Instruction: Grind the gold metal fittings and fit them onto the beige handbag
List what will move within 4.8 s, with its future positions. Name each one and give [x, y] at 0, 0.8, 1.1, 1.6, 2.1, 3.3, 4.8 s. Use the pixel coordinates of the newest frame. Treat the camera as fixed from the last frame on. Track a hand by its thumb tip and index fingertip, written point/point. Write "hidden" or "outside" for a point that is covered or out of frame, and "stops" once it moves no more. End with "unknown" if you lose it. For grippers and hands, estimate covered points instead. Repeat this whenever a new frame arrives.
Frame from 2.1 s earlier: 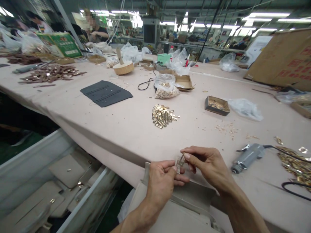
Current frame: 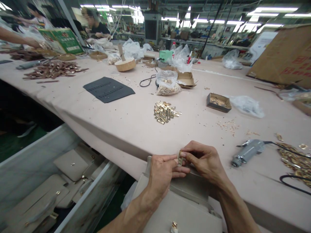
grey corded electric screwdriver: [248, 151] [248, 151] [248, 151] [248, 151] [248, 151] [268, 152] [275, 134]
beige handbag: [179, 205] [178, 206] [178, 206] [178, 208] [177, 208] [179, 192] [190, 180]
left hand: [181, 160]/[186, 158] [185, 162]/[187, 159] [185, 161]/[188, 163] [185, 161]/[188, 163] [183, 163]/[187, 163] [185, 158]/[183, 159] [187, 157]/[183, 157]
right hand: [182, 154]/[184, 155] [181, 153]/[182, 154] [185, 156]/[180, 152] [184, 158]/[178, 154] [181, 158]/[176, 160] [265, 147]/[264, 144] [277, 122]/[278, 127]

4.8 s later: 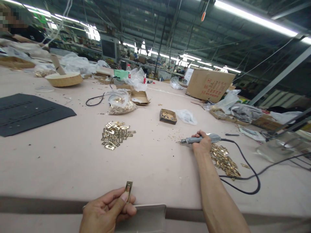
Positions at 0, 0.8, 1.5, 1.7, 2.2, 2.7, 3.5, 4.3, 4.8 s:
gold metal fitting: [128, 190] [129, 190] [128, 193] [127, 194] [127, 195] [128, 195] [125, 196] [128, 192] [130, 192]
grey corded electric screwdriver: [202, 139] [202, 139] [192, 148] [170, 157] [159, 159] [157, 161] [119, 197] [198, 131] [198, 139]
beige handbag: [136, 224] [136, 226] outside outside outside outside outside outside [132, 228]
left hand: [131, 192]/[132, 191] [131, 192]/[132, 191] [130, 194]/[133, 197] [130, 194]/[134, 197] [127, 198]/[133, 202] [127, 199]/[133, 202] [127, 198]/[132, 204] [129, 195]/[131, 191] [132, 192]/[133, 190]
right hand: [201, 129]/[202, 133] [199, 130]/[203, 133] [186, 136]/[191, 135] [166, 140]/[171, 141] [154, 141]/[162, 145] [151, 141]/[161, 146] [109, 180]/[121, 175] [198, 119]/[202, 123] [198, 130]/[201, 134]

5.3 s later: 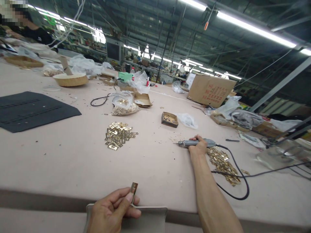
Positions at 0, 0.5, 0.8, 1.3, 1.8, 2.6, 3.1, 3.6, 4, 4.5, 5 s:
gold metal fitting: [134, 190] [133, 191] [134, 190] [133, 190] [133, 190] [132, 194] [130, 196] [130, 196] [128, 197] [125, 204] hidden
grey corded electric screwdriver: [197, 143] [197, 143] [198, 143] [197, 143] [201, 142] [171, 171] [168, 174] [166, 184] [156, 190] [125, 183] [119, 201]
beige handbag: [136, 224] [135, 226] [136, 226] [136, 227] [130, 232] outside outside outside outside outside hidden
left hand: [134, 192]/[135, 190] [135, 191]/[135, 190] [135, 191]/[135, 191] [135, 191]/[135, 191] [134, 192]/[135, 191] [129, 200]/[136, 191] [128, 203]/[137, 193] [129, 201]/[137, 195] [128, 206]/[137, 198] [126, 204]/[134, 201] unknown
right hand: [197, 134]/[200, 138] [201, 134]/[199, 135] [202, 135]/[200, 135] [202, 135]/[200, 136] [201, 131]/[204, 136] [165, 156]/[171, 158] [160, 156]/[168, 162] [153, 166]/[164, 167] [133, 176]/[144, 172] [86, 216]/[101, 202] outside/[93, 226]

